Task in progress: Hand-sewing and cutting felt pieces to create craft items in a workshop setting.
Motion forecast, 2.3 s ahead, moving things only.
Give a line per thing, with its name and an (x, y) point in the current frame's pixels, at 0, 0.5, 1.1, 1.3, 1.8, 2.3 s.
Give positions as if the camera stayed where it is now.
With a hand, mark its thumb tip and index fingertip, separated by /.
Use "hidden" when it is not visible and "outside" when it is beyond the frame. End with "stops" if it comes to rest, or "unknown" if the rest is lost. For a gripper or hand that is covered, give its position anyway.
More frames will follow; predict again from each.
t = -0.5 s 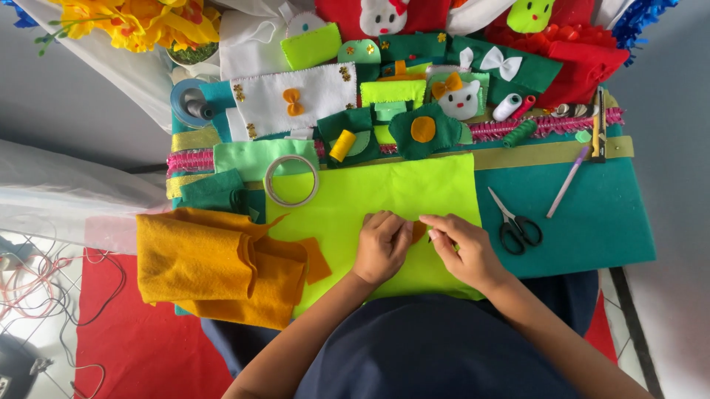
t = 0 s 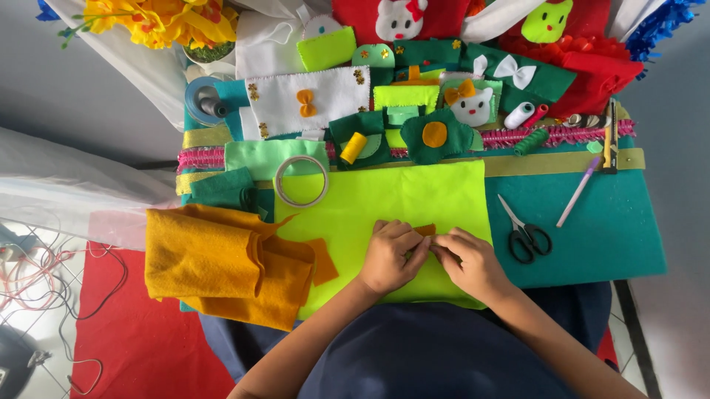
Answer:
left hand: (429, 238)/(419, 251) (410, 238)/(395, 220) (420, 249)/(408, 213) (427, 253)/(410, 214) (392, 236)/(397, 220) (387, 240)/(400, 229)
right hand: (435, 246)/(427, 240) (457, 225)/(455, 224) (467, 221)/(461, 221) (459, 221)/(455, 222) (447, 224)/(445, 226) (447, 222)/(439, 225)

